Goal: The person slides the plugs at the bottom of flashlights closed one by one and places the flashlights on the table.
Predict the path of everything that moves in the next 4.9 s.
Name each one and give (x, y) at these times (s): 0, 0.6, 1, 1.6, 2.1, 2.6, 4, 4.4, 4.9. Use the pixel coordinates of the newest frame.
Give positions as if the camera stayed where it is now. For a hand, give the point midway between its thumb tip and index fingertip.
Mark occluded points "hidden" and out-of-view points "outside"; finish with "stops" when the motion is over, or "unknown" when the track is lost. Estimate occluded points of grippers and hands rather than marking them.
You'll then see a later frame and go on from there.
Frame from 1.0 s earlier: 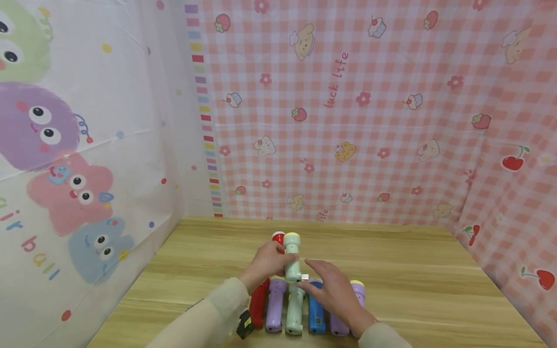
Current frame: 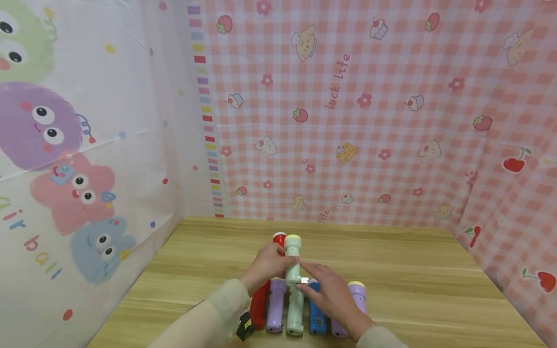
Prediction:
pale green flashlight with yellow rim: (293, 259) (293, 259) (294, 260) (293, 261) (294, 261) (290, 259) (263, 260) (253, 263) (245, 269)
left hand: (292, 256) (293, 257) (292, 256) (291, 257) (292, 257) (289, 255) (264, 254) (254, 257) (246, 263)
right hand: (295, 270) (296, 270) (296, 270) (295, 270) (293, 269) (295, 272) (314, 286) (316, 292) (316, 297)

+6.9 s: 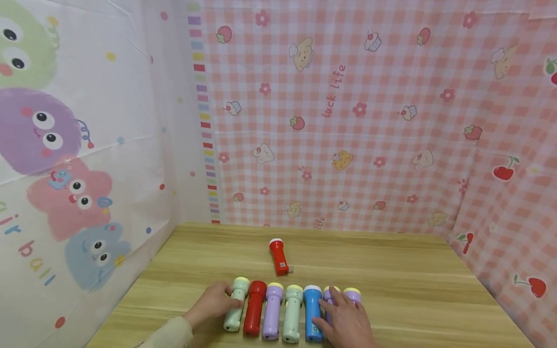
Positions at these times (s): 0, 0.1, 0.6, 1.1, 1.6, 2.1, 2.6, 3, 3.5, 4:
left hand: (238, 296) (238, 296) (238, 294) (234, 282) (235, 268) (241, 255) (248, 248) (256, 248) (270, 245) (276, 248)

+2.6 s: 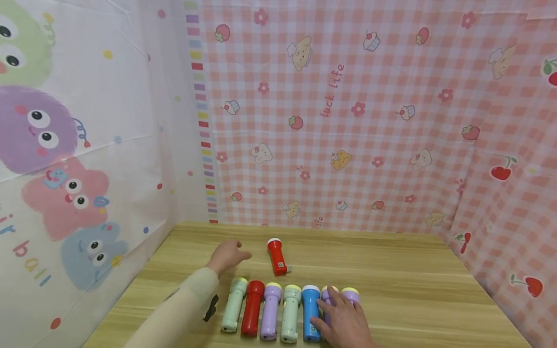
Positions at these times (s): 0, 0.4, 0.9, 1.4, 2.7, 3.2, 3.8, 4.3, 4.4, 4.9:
red flashlight with white rim: (277, 257) (277, 257) (277, 257) (278, 256) (278, 256) (276, 260) (277, 255) (276, 249) (276, 249) (270, 246)
left hand: (246, 248) (254, 248) (269, 245) (274, 247) (277, 254) (277, 260) (277, 252) (277, 247) (277, 247) (272, 245)

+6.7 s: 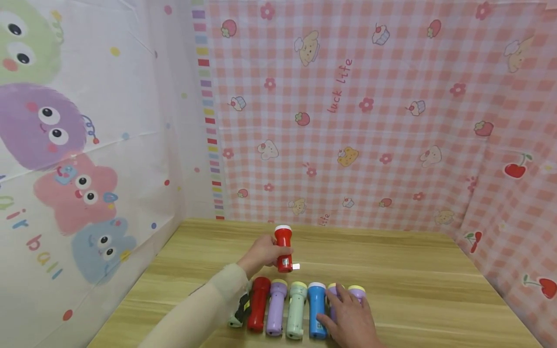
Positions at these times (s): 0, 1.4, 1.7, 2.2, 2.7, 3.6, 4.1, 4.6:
red flashlight with white rim: (284, 248) (298, 258) (298, 259) (298, 259) (299, 261) (301, 264) stops
left hand: (285, 247) (298, 257) (300, 257) (300, 258) (301, 259) stops
right hand: (318, 297) (304, 271) (303, 270) (303, 271) (303, 271) stops

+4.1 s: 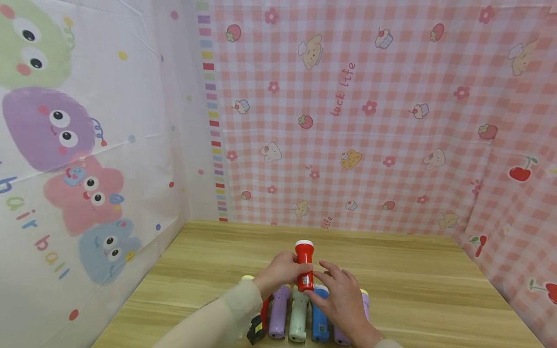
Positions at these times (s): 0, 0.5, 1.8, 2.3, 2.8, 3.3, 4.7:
red flashlight with white rim: (305, 266) (305, 266) (275, 262) (261, 262) (248, 261) (227, 272) (226, 297)
left hand: (306, 264) (306, 264) (278, 259) (265, 259) (251, 258) (232, 269) (230, 292)
right hand: (306, 278) (305, 277) (321, 284) (322, 297) (323, 305) (323, 306) unknown

